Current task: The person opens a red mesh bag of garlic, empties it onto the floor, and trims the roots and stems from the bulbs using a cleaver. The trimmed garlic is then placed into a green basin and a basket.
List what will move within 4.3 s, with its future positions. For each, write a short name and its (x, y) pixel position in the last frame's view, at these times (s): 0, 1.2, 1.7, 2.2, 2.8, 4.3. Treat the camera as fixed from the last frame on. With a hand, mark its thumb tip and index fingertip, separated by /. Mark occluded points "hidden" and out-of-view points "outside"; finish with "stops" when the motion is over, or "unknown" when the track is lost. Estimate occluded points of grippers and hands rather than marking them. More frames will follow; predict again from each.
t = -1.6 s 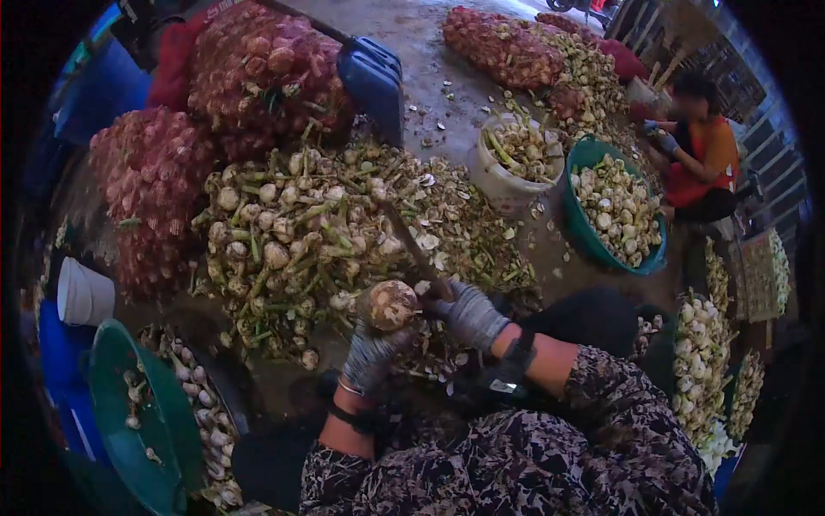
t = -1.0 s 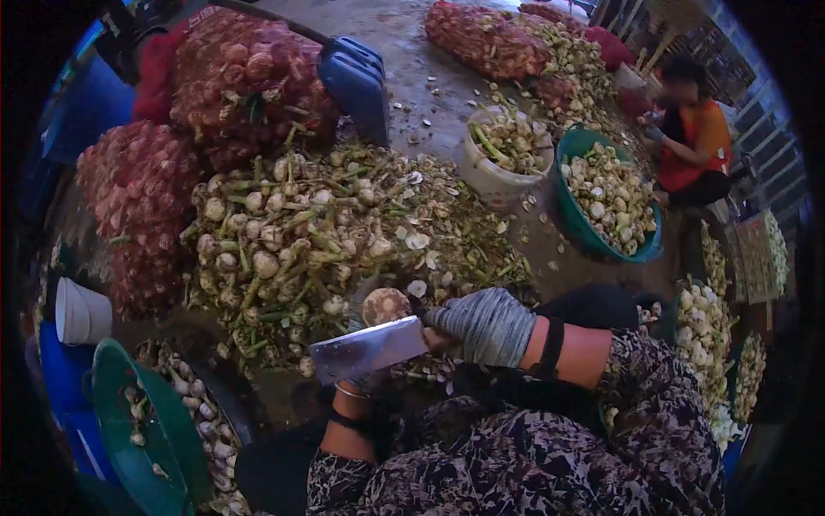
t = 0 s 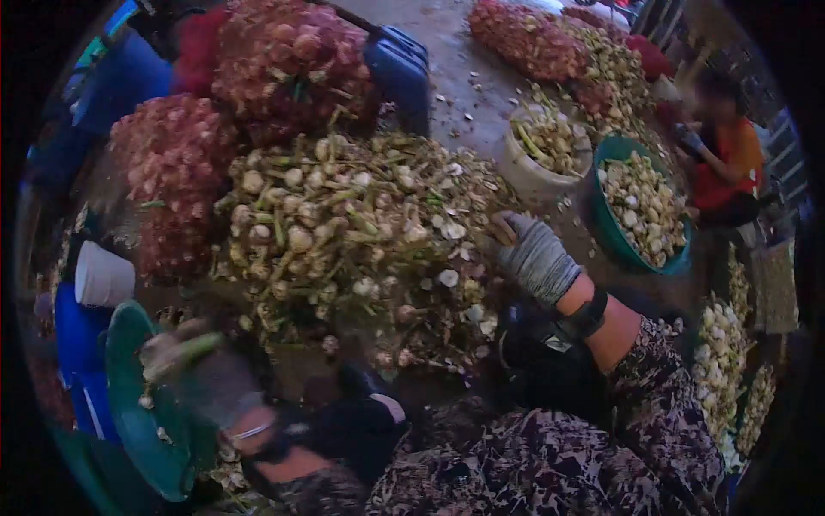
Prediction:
steel cleaver: (462, 217) (510, 158) (428, 265) (461, 202) (404, 322) (419, 222)
garlic bulb with stalk: hidden (434, 238) (424, 302) (425, 301) (410, 286) hidden
left hand: (202, 342)/(211, 325) (426, 228)/(426, 226) (421, 287)/(427, 277) (435, 319)/(417, 269) (401, 306)/(422, 293) (396, 330)/(387, 319)
right hand: (485, 236)/(495, 226) (504, 220)/(505, 231) (485, 270)/(484, 264) (459, 262)/(457, 267) (483, 317)/(478, 301) (467, 269)/(472, 252)

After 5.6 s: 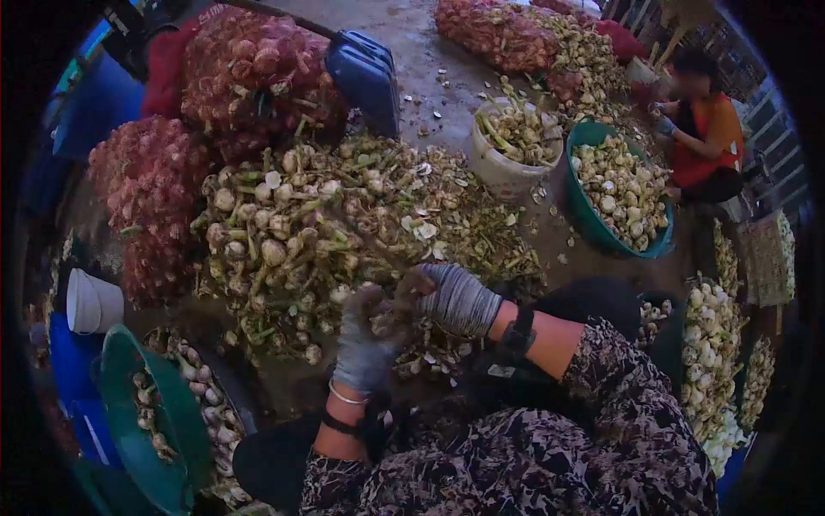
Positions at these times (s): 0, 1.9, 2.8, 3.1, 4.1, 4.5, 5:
steel cleaver: (370, 241) (388, 231) (364, 261) (350, 321) (376, 267) (402, 230) (352, 329)
garlic bulb with stalk: (384, 317) (184, 339) hidden hidden hidden hidden hidden
garlic bulb with stalk: hidden hidden (359, 314) (362, 315) (378, 316) (363, 296) (361, 306)
left hand: (407, 324)/(382, 282) (211, 340)/(211, 318) (347, 301)/(356, 300) (390, 316)/(393, 312) (383, 329)/(379, 317) (380, 318)/(365, 277) (380, 331)/(385, 313)
right hand: (399, 304)/(405, 283) (434, 270)/(441, 261) (415, 288)/(422, 276) (412, 309)/(417, 304) (414, 306)/(431, 292) (403, 270)/(398, 281) (420, 319)/(420, 311)

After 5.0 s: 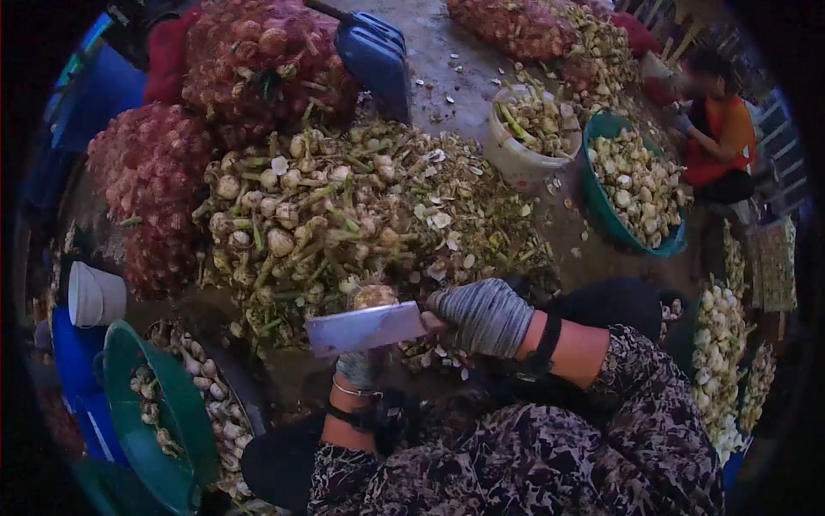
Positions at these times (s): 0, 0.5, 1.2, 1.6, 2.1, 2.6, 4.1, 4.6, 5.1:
steel cleaver: (369, 329) (373, 333) (401, 239) (372, 266) (386, 284) (400, 247) (408, 223) (405, 248) (369, 337)
garlic bulb with stalk: (374, 299) (378, 305) (363, 317) (389, 320) (334, 319) hidden hidden hidden hidden
left hand: (393, 325)/(398, 307) (375, 320)/(383, 308) (398, 323)/(360, 293) (408, 337)/(395, 308) (333, 328)/(331, 309) (334, 296)/(335, 293) (383, 324)/(367, 281) (402, 321)/(381, 277) (365, 309)/(380, 295)
right hand: (441, 319)/(441, 310) (441, 331)/(440, 323) (442, 282)/(443, 266) (399, 323)/(400, 296) (444, 295)/(447, 286) (433, 281)/(442, 273) (403, 271)/(406, 282) (410, 289)/(409, 305) (433, 327)/(438, 318)

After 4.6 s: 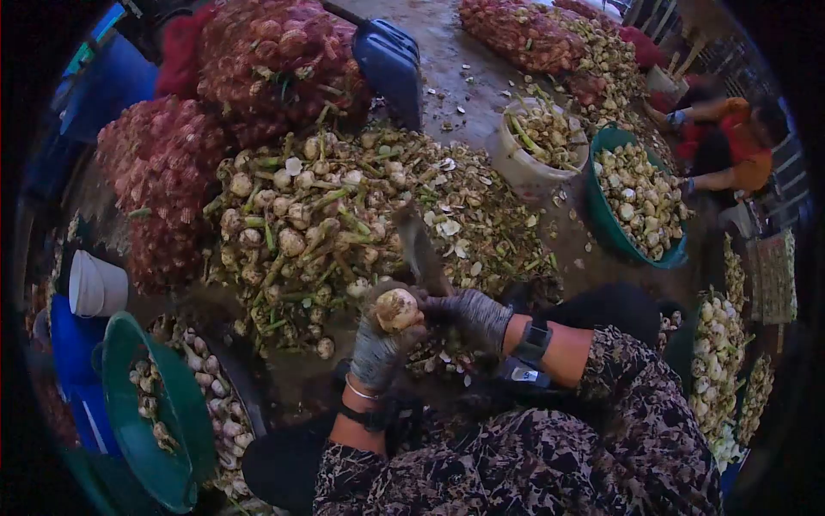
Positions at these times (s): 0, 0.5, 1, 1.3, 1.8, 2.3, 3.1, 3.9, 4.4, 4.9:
steel cleaver: (420, 252) (382, 337) (444, 239) (448, 164) (488, 162) (440, 209) (382, 271) (368, 325) (382, 351) (426, 203)
garlic bulb with stalk: (396, 310) (387, 306) (293, 347) hidden hidden hidden hidden hidden hidden hidden
garlic bulb with stalk: hidden hidden hidden hidden hidden (434, 276) hidden (377, 296) (389, 312) (152, 365)
left hand: (417, 322)/(395, 279) (375, 311)/(390, 299) (316, 350)/(296, 326) (257, 304)/(250, 287) (416, 250)/(414, 229) (422, 263)/(426, 258) (412, 335)/(405, 313) (378, 312)/(394, 291) (401, 328)/(408, 305) (227, 339)/(226, 323)
right hand: (424, 292)/(423, 307) (446, 329)/(450, 320) (484, 272)/(483, 263) (457, 234)/(463, 229) (476, 219)/(483, 226) (457, 247)/(462, 242) (415, 310)/(418, 287) (439, 318)/(437, 306) (443, 329)/(447, 322) (458, 252)/(468, 243)

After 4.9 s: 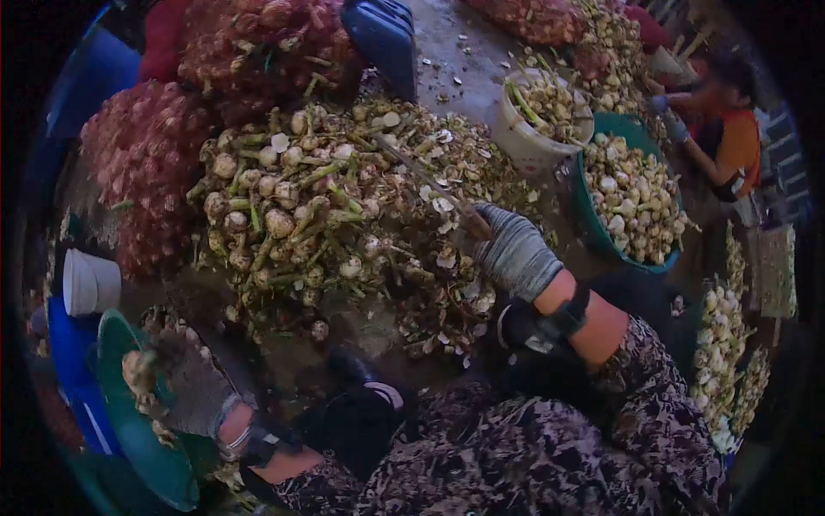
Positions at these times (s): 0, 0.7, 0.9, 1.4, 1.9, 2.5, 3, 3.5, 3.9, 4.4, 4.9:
steel cleaver: (423, 178) (423, 171) (401, 222) (430, 238) (430, 194) (371, 333) (392, 320) (402, 187) (410, 210) (449, 237) (407, 208)
garlic bulb with stalk: hidden hidden hidden (410, 318) (386, 275) (383, 291) (382, 296) hidden hidden hidden hidden
garlic bulb with stalk: hidden hidden hidden hidden hidden hidden hidden hidden hidden (406, 281) (381, 295)
left hand: (213, 334)/(212, 316) (383, 245)/(384, 233) (399, 252)/(397, 245) (409, 301)/(409, 279) (402, 307)/(378, 252) (390, 304)/(399, 287) (391, 304)/(382, 280) (323, 284)/(323, 263) (413, 271)/(409, 257) (410, 286)/(410, 274) (403, 326)/(388, 281)
right hand: (458, 232)/(469, 222) (455, 226)/(463, 218) (457, 245)/(459, 236) (471, 264)/(476, 257) (425, 248)/(419, 256) (451, 322)/(445, 310) (456, 288)/(445, 276) (454, 233)/(459, 221) (457, 243)/(463, 234) (482, 265)/(473, 251) (415, 277)/(417, 281)

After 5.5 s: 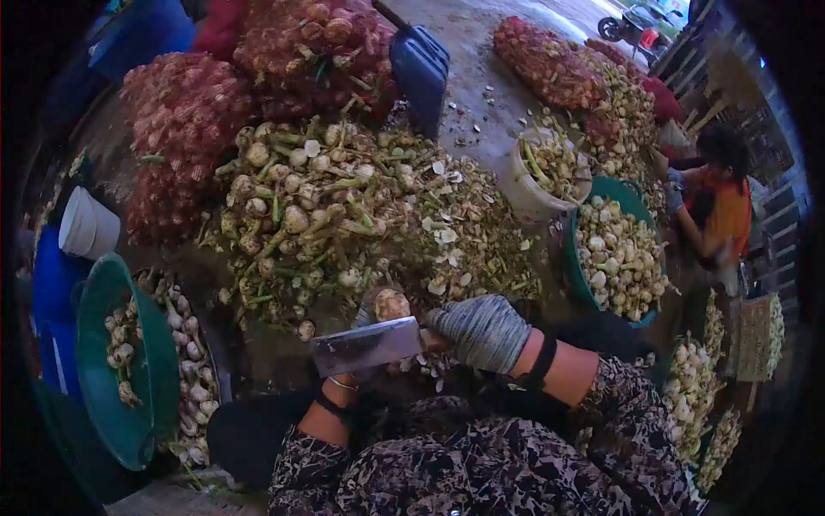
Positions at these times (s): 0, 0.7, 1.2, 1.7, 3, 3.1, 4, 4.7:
steel cleaver: (369, 347) (445, 224) (425, 219) (439, 234) (397, 340) (425, 282) (370, 286) (377, 321)
garlic bulb with stalk: (391, 306) (146, 315) hidden hidden hidden hidden hidden hidden
garlic bulb with stalk: hidden hidden hidden (389, 275) (394, 319) (396, 331) (401, 321) (387, 347)
left hand: (378, 319)/(394, 297) (174, 333)/(183, 283) (398, 285)/(383, 261) (375, 287)/(376, 285) (404, 341)/(398, 317) (412, 343)/(402, 314) (387, 306)/(410, 303) (386, 336)/(394, 332)
right hand: (439, 338)/(441, 324) (462, 263)/(472, 256) (455, 260)/(460, 251) (455, 261)/(461, 259) (451, 326)/(445, 316) (469, 307)/(462, 294) (408, 322)/(411, 303) (427, 331)/(427, 322)

